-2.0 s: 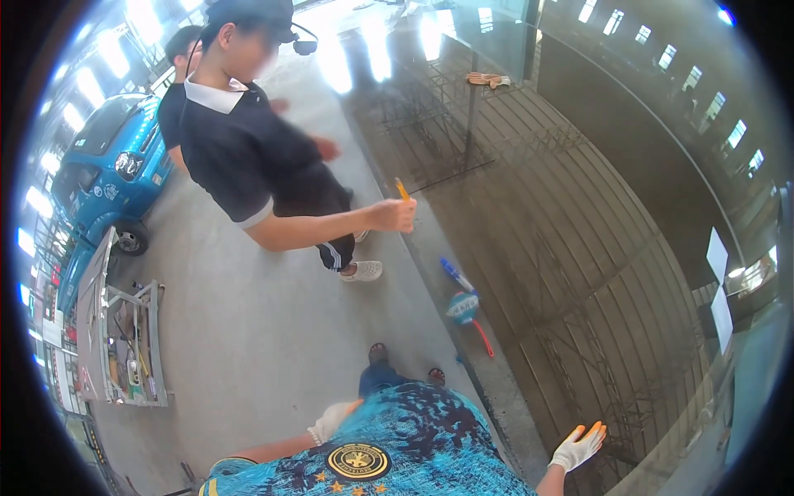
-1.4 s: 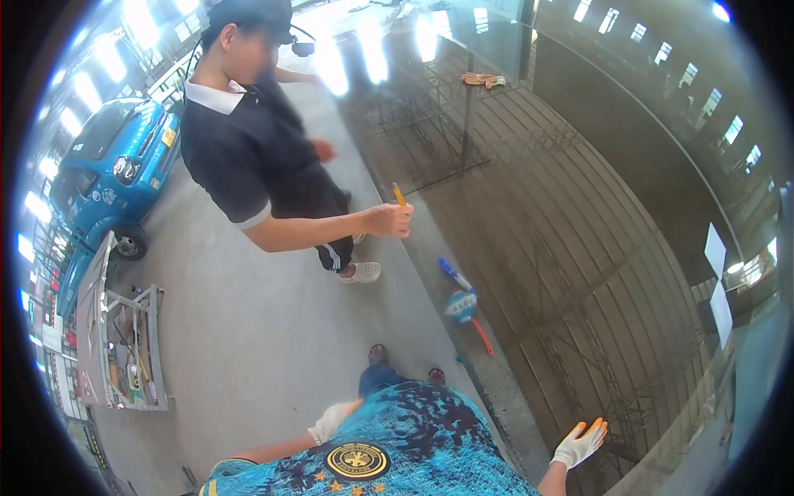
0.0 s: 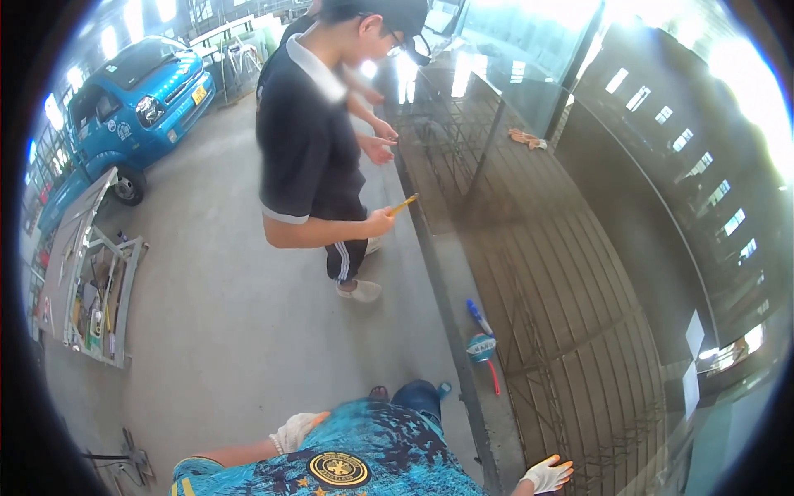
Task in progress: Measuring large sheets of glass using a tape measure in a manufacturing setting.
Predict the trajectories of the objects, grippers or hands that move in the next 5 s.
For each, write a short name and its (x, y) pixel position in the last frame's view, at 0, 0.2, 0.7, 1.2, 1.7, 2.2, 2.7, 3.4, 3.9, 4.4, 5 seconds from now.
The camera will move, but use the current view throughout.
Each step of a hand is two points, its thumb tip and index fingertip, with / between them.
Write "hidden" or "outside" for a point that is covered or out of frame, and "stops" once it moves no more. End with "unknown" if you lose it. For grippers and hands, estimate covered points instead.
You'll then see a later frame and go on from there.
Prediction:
left hand: (327, 432)/(328, 416) (321, 436)/(322, 417) (312, 438)/(315, 421) (318, 429)/(322, 416) stops

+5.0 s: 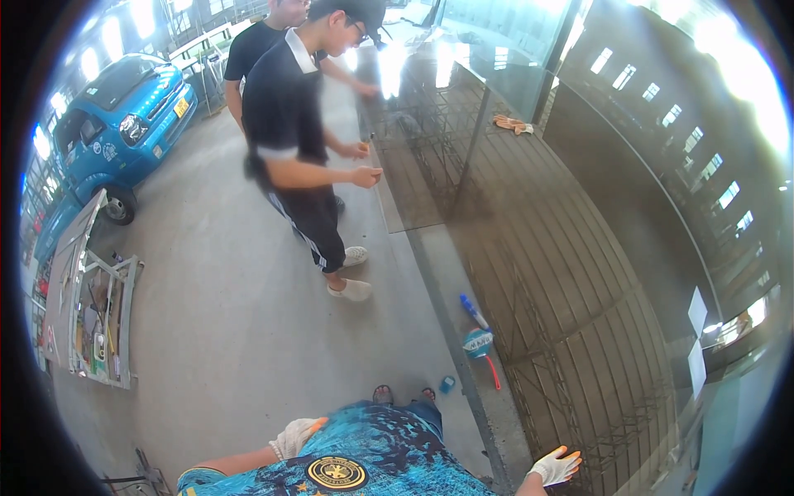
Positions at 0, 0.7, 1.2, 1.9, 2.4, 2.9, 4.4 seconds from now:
small tinted glass piece: (428, 195) (428, 195) (428, 195) (428, 195) (428, 195) (394, 296) (332, 429)
left hand: (320, 435)/(323, 422) (322, 435)/(324, 420) (322, 439)/(324, 420) (318, 440)/(319, 420) (314, 422)/(320, 394) (509, 267)/(490, 228) outside

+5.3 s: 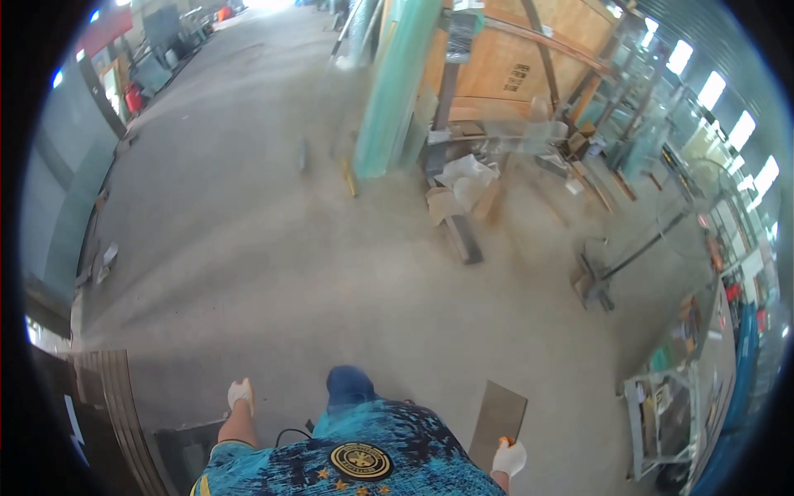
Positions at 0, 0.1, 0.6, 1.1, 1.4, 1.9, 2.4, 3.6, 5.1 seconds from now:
small tinted glass piece: (498, 428) (494, 405) (471, 302) (440, 225) (434, 205) (430, 188) (435, 180) hidden hidden
left hand: (250, 382)/(246, 386) (264, 399)/(260, 405) (286, 269)/(278, 271) (312, 258)/(316, 265) (352, 233)/(351, 245) (366, 228)/(361, 241) (374, 225)/(367, 240) (334, 318)/(337, 337) outside
right hand: (505, 440)/(507, 442) (505, 413)/(507, 415) (470, 268)/(475, 272) (428, 175)/(433, 180) (418, 164)/(423, 167) (415, 153)/(416, 156) (420, 147)/(423, 148) (330, 222)/(333, 224) (290, 476)/(287, 464)

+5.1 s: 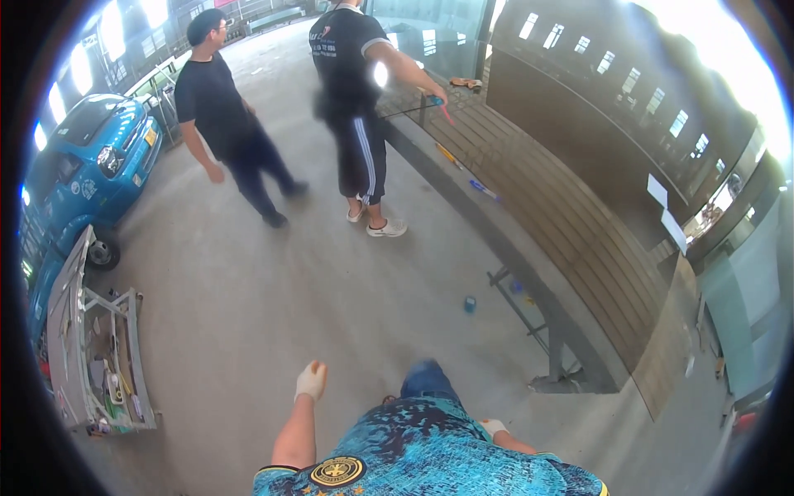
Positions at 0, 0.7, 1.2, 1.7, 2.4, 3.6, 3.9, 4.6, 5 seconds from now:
long tinted glass sheet: (399, 93) (399, 93) (399, 93) (399, 93) (399, 93) (399, 93) (353, 89) (354, 94) (363, 112)
left hand: (324, 369)/(320, 368) (295, 322)/(300, 329) (250, 231)/(249, 238) (262, 182)/(261, 188) (282, 104)/(284, 108) (312, 65)/(313, 74) (316, 61)/(315, 72) (320, 64)/(322, 67) (321, 65)/(324, 67)
right hand: (476, 420)/(480, 421) (394, 196)/(398, 199) (369, 274)/(376, 285) (342, 197)/(346, 205) (320, 173)/(324, 183) (336, 89)/(339, 98) (342, 84)/(343, 95) (353, 88)/(352, 92) (358, 98)/(357, 103)

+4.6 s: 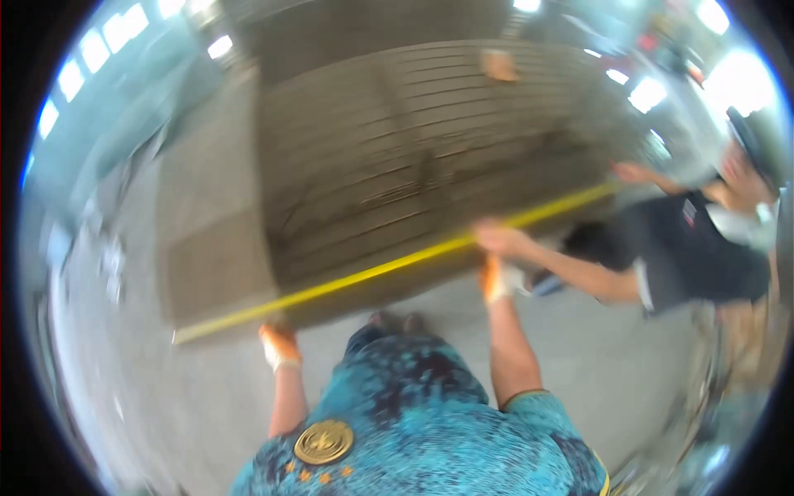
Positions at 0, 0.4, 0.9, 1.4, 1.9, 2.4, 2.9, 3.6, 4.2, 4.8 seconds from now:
long tinted glass sheet: (378, 254) (333, 261) (380, 245) (405, 255) (386, 242) (381, 236) (378, 236) (385, 237) (403, 234) (410, 235)
left hand: (264, 326)/(273, 320) (286, 325)/(281, 316) (279, 334)/(273, 313) (280, 334)/(273, 314) (281, 333)/(272, 315) (282, 327)/(275, 314) (283, 324)/(278, 314) (259, 308)/(269, 304) (291, 311)/(286, 303) (289, 310)/(283, 305)
right hand: (496, 247)/(493, 252) (510, 243)/(500, 248) (487, 286)/(480, 295) (467, 315)/(461, 320) (465, 304)/(460, 309) (468, 299)/(463, 304) (464, 304)/(458, 309) (478, 263)/(468, 268) (482, 248)/(482, 249) (483, 250)/(482, 259)

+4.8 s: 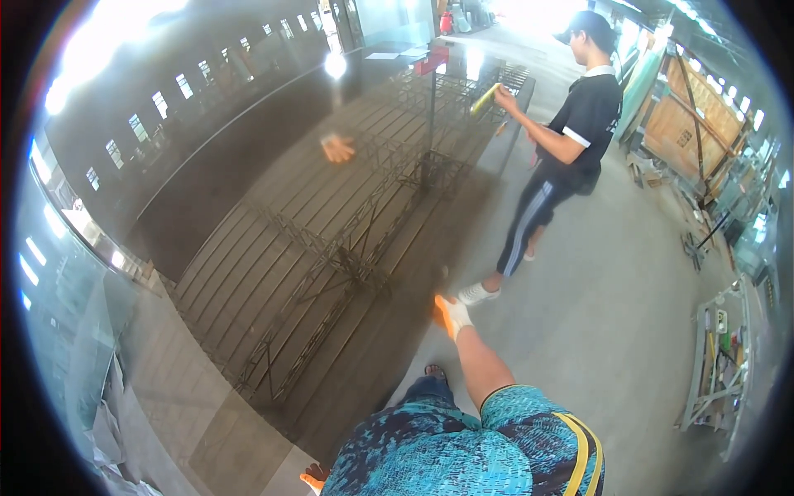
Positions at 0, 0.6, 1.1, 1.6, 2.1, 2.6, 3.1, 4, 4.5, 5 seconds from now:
long tinted glass sheet: (366, 329) (349, 360) (331, 392) (374, 370) (372, 357) (372, 355) (370, 334) (382, 329) (398, 320) (401, 335)
left hand: (320, 462)/(313, 461) (300, 483)/(308, 473) (314, 495)/(319, 484) (302, 491)/(308, 481) (295, 489)/(300, 482) (286, 474)/(301, 472) (281, 456)/(296, 456) (285, 459)/(298, 463) (283, 465)/(297, 473) (298, 463)/(300, 478)
right hand: (438, 293)/(443, 301) (439, 297)/(442, 303) (460, 309)/(464, 319) (465, 320)/(465, 324) (465, 309)/(462, 314) (465, 303)/(462, 305) (464, 288)/(461, 291) (464, 294)/(459, 296) (481, 280)/(477, 282) (508, 262)/(524, 263)

